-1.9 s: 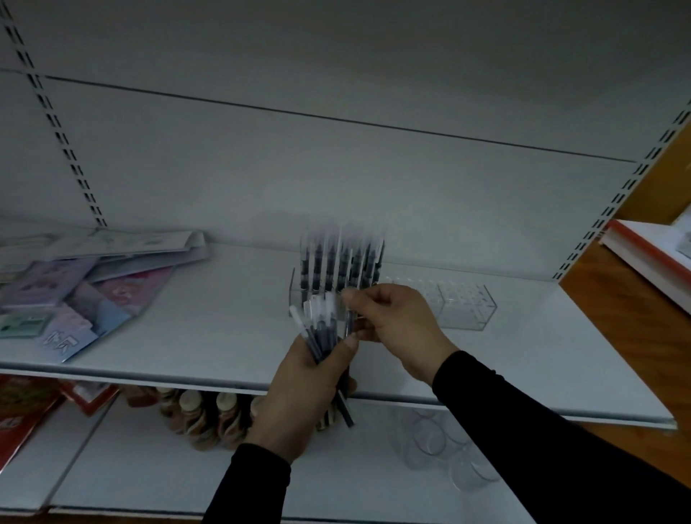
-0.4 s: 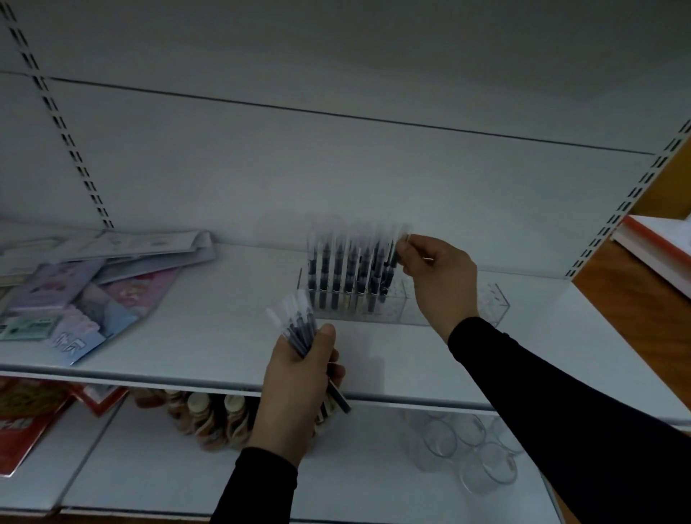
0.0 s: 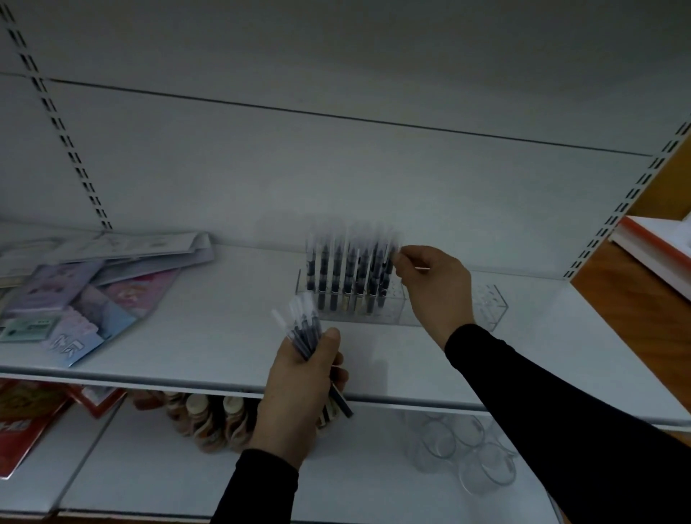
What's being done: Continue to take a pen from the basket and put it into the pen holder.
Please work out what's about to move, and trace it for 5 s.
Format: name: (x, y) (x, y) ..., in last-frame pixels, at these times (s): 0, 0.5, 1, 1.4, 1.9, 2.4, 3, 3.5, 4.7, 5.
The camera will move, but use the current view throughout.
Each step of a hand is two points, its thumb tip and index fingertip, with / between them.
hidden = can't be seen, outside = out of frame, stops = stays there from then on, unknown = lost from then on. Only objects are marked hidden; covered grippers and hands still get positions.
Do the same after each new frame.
first bunch of black pens: (310, 348) (325, 353) (302, 347) (300, 346) (300, 347) (307, 350) (341, 359) (313, 354) stops
black pen with clear cap: hidden (342, 339) (366, 310) (408, 254) (393, 268) (387, 273) hidden hidden hidden hidden
black pen with clear cap: hidden hidden hidden hidden hidden hidden (355, 354) (414, 285) (402, 258) (401, 254)
left hand: (333, 328)/(333, 338) (346, 336)/(357, 334) (322, 328)/(331, 332) (319, 326)/(322, 339) (320, 327)/(323, 338) (326, 331)/(329, 345) (371, 355)/(380, 344) (335, 337)/(339, 343) (330, 347)/(333, 342) (333, 348)/(335, 338)
right hand: (400, 251)/(399, 250) (343, 309)/(346, 340) (375, 281)/(371, 282) (425, 229)/(423, 224) (402, 247)/(401, 244) (402, 263)/(401, 270) (351, 323)/(346, 344) (439, 250)/(426, 258) (416, 227)/(406, 238) (412, 226)/(405, 242)

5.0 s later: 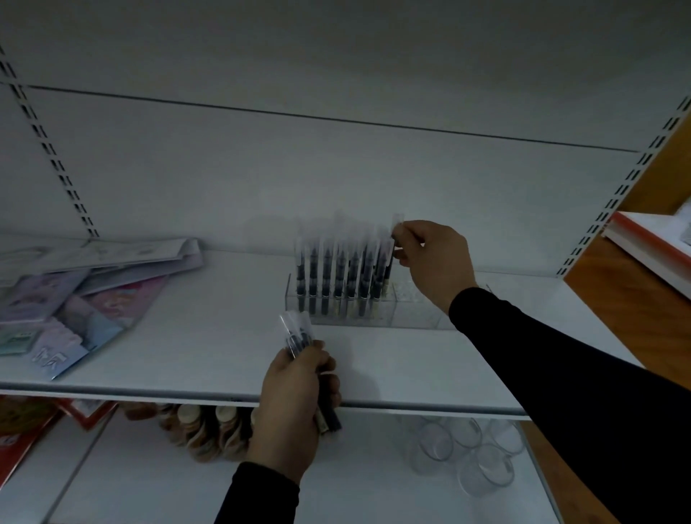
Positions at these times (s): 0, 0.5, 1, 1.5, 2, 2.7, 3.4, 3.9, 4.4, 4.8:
first bunch of black pens: (308, 359) (308, 358) (321, 355) (329, 356) (304, 351) (291, 350) (305, 355) (332, 358) (313, 354) (308, 351)
black pen with clear cap: hidden hidden hidden (354, 348) (416, 253) (400, 255) (392, 266) (392, 266) hidden hidden
black pen with clear cap: hidden hidden hidden hidden hidden hidden hidden (348, 343) (384, 323) (415, 255)
left hand: (323, 353)/(325, 343) (322, 349)/(326, 341) (337, 346)/(341, 338) (348, 343)/(359, 337) (323, 339)/(330, 338) (311, 332)/(317, 329) (324, 346)/(324, 335) (350, 349)/(364, 336) (329, 342)/(338, 337) (322, 342)/(334, 335)
right hand: (402, 227)/(395, 243) (402, 235)/(394, 250) (401, 256)/(400, 282) (354, 324)/(350, 338) (439, 229)/(431, 231) (417, 241)/(411, 238) (406, 260)/(403, 260) (342, 317)/(343, 333) (394, 281)/(388, 290) (432, 232)/(430, 232)

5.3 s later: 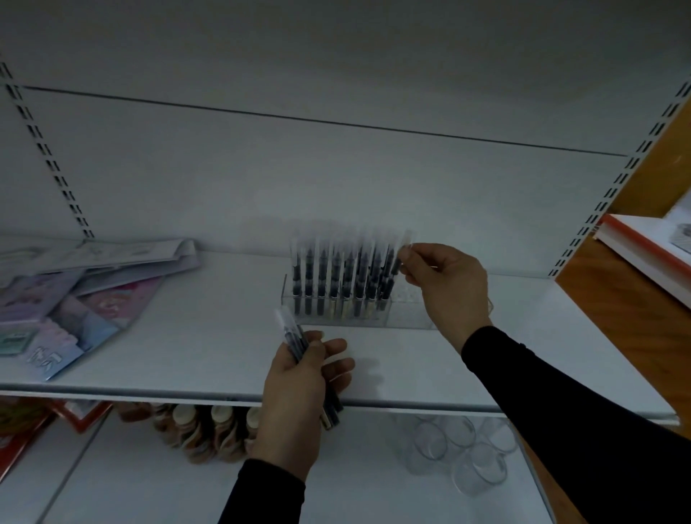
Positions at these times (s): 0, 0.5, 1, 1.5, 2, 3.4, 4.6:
first bunch of black pens: (302, 354) (310, 352) (333, 356) (328, 357) (324, 357) (329, 354) (325, 349)
black pen with clear cap: hidden hidden (352, 342) (376, 334) (428, 256) (395, 266) (398, 266)
left hand: (316, 340)/(325, 333) (323, 341)/(334, 335) (352, 344)/(365, 337) (347, 341)/(359, 338) (344, 342)/(351, 340) (343, 349)/(347, 336) (335, 333)/(348, 327)
right hand: (405, 249)/(405, 249) (396, 262)/(395, 268) (361, 322)/(357, 336) (378, 309)/(375, 323) (440, 229)/(437, 232) (405, 258)/(399, 268) (419, 259)/(415, 263)

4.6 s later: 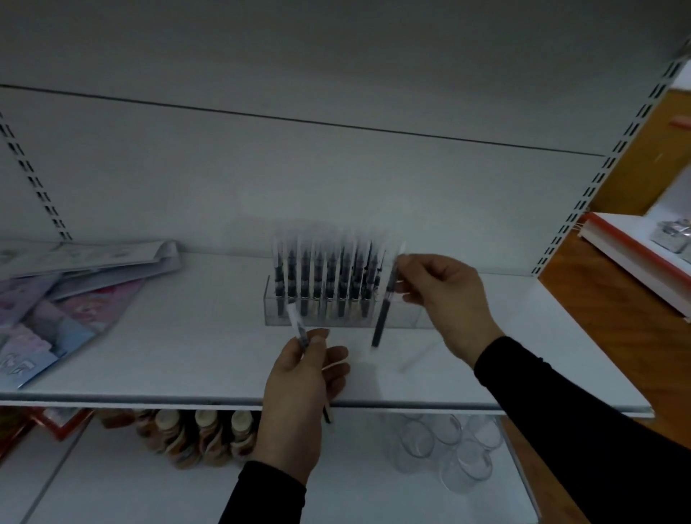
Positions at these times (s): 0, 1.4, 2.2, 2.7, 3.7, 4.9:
black pen with clear cap: (388, 298) (382, 270) (384, 270) hidden hidden hidden
black pen with clear cap: hidden (313, 358) (343, 365) (404, 309) (395, 263) (392, 282)
left hand: (316, 334)/(330, 328) (321, 347)/(328, 337) (352, 354)/(367, 347) (350, 370)/(332, 344) (337, 371)/(303, 363) (323, 398)/(310, 375)
right hand: (400, 258)/(396, 263) (393, 249)/(387, 262) (328, 324)/(327, 334) (411, 270)/(406, 273) (406, 239)/(400, 246) (412, 378)/(405, 355)

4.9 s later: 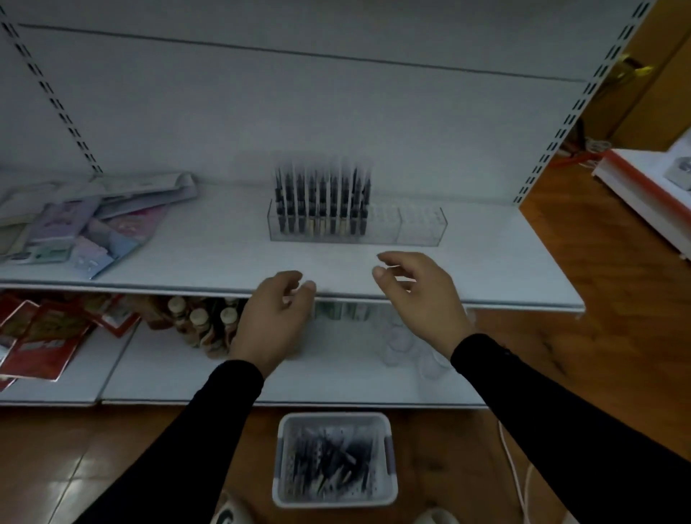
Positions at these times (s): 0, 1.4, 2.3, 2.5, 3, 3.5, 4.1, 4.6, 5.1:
second bunch of black pens: (337, 462) (346, 461) (353, 457) (354, 456) (350, 441) (341, 373) (299, 245) (305, 224) (299, 222)
black pen with clear cap: hidden hidden hidden hidden hidden (382, 375) (408, 205) (398, 164) (383, 166)
left hand: (311, 282)/(303, 271) (328, 447)/(325, 451) (355, 463)/(345, 453) (354, 463)/(345, 456) (358, 454)/(365, 446) (357, 379)/(354, 379) (323, 252)/(322, 257) (312, 230)/(317, 239) (306, 230)/(312, 236)
right hand: (378, 269)/(376, 255) (357, 445)/(362, 458) (360, 463)/(351, 463) (358, 462)/(349, 460) (357, 444)/(353, 446) (384, 368)/(380, 377) (410, 199)/(413, 197) (402, 156)/(401, 155) (387, 158)/(384, 158)

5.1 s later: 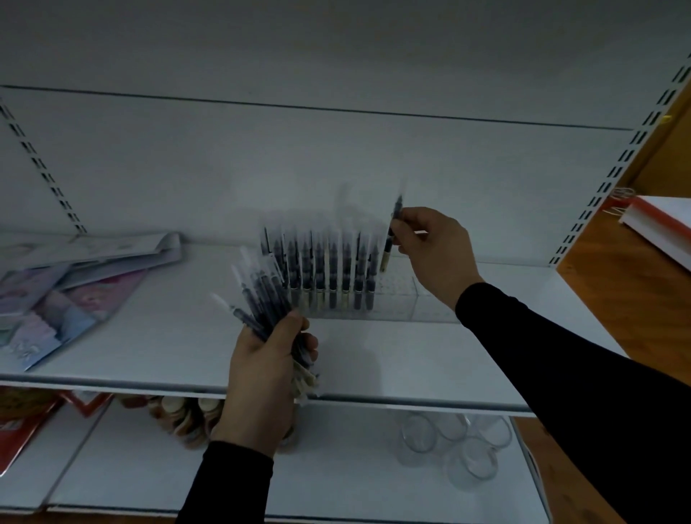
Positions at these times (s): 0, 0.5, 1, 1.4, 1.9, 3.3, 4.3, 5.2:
second bunch of black pens: (274, 317) (269, 316) (275, 319) (277, 321) (295, 320) (279, 326) (320, 337) (313, 339)
black pen with clear cap: (393, 229) (388, 250) (389, 251) (387, 255) (383, 260) hidden hidden hidden
left hand: (294, 312)/(302, 321) (287, 310)/(295, 319) (294, 313)/(302, 324) (297, 314)/(306, 325) (317, 318)/(321, 321) (304, 319)/(309, 326) (347, 334)/(353, 333) (341, 334)/(349, 339)
right hand: (397, 219)/(393, 219) (392, 242)/(388, 242) (394, 245)/(389, 244) (392, 249)/(387, 245) (405, 253)/(400, 258) (401, 238)/(397, 243) (365, 285)/(364, 302) (403, 268)/(399, 272)

